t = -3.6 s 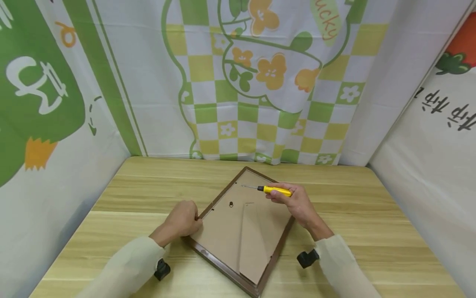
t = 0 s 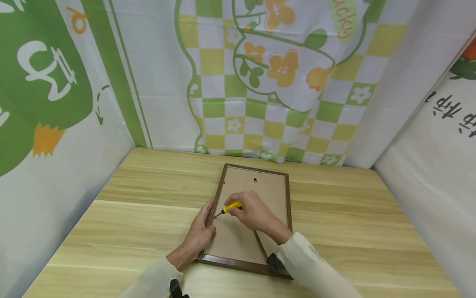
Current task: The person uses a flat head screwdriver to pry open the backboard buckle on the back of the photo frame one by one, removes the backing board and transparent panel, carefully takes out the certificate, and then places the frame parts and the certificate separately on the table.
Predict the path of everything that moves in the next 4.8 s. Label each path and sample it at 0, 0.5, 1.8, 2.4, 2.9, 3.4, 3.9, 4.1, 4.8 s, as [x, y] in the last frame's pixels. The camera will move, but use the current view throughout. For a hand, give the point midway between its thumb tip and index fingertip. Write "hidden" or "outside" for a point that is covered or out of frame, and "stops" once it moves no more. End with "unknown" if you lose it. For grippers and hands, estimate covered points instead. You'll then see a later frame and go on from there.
yellow-handled flat head screwdriver: [228, 209] [230, 209] [247, 184] [245, 185] [245, 184] [228, 175] [240, 177] [231, 174] [248, 179]
right hand: [219, 209] [223, 208] [243, 185] [240, 185] [239, 184] [222, 175] [233, 176] [223, 173] [242, 178]

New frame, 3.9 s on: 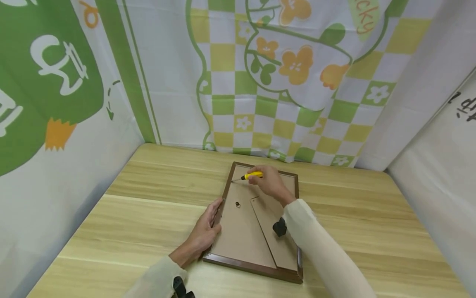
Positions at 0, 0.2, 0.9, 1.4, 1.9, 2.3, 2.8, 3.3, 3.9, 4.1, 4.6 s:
yellow-handled flat head screwdriver: [248, 176] [239, 173] [256, 178] [283, 181] [314, 188] [334, 201] [347, 212] [354, 217] [369, 222] [375, 222] [388, 224]
right hand: [240, 176] [231, 172] [250, 177] [275, 180] [306, 187] [325, 199] [337, 210] [347, 219] [359, 224] [365, 225] [378, 225]

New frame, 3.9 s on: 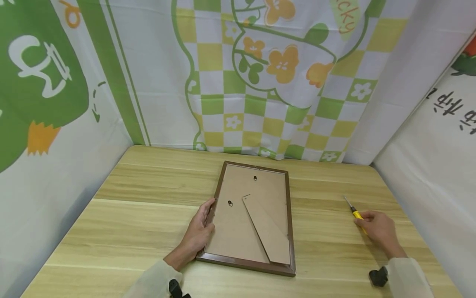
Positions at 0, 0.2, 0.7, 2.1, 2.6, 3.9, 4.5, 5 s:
yellow-handled flat head screwdriver: [356, 214] [361, 214] [374, 215] [379, 215] stops
left hand: [207, 210] [207, 210] [207, 210] [208, 210] [207, 210] [207, 212] [207, 213] [199, 203]
right hand: [348, 217] [353, 217] [365, 217] [372, 216] [362, 207] [289, 216] [282, 218] [282, 214]

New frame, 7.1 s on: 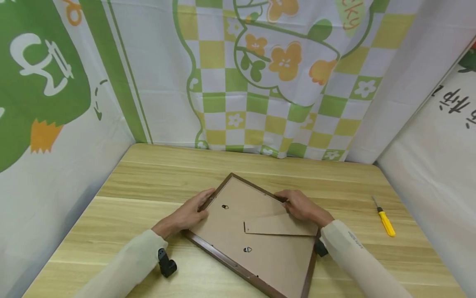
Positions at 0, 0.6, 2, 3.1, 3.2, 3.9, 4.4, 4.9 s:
right hand: [272, 197] [268, 195] [253, 223] [253, 222] stops

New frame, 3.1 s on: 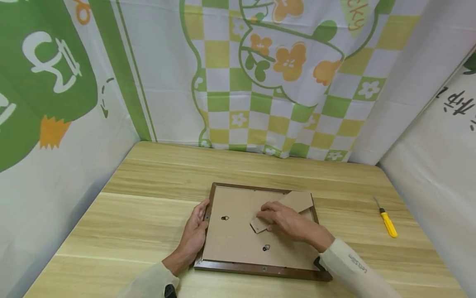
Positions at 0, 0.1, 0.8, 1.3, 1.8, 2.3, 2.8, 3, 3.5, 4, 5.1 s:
brown backing board with stand: [261, 228] [261, 228] [262, 227] [262, 226] [262, 226] [263, 223] [264, 232] [262, 235] [263, 238] [264, 238] [278, 241]
right hand: [255, 220] [255, 220] [256, 219] [256, 217] [256, 217] [258, 212] [257, 223] [256, 227] [256, 225] [268, 211] [293, 216]

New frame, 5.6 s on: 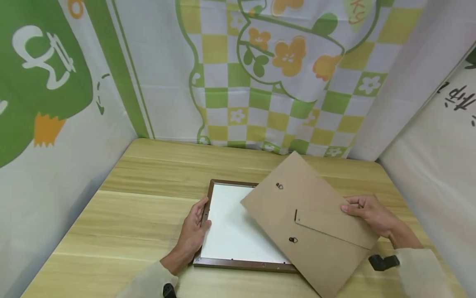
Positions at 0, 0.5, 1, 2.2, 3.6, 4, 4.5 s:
brown backing board with stand: [310, 221] [342, 198] [348, 204] [343, 210] stops
white certificate sheet: [242, 226] [242, 226] [242, 226] [242, 226] [250, 226] [251, 222] [250, 226]
left hand: [203, 207] [200, 209] [194, 210] unknown
right hand: [330, 206] [363, 199] [364, 211] [346, 200] [249, 245] [259, 245] [287, 246]

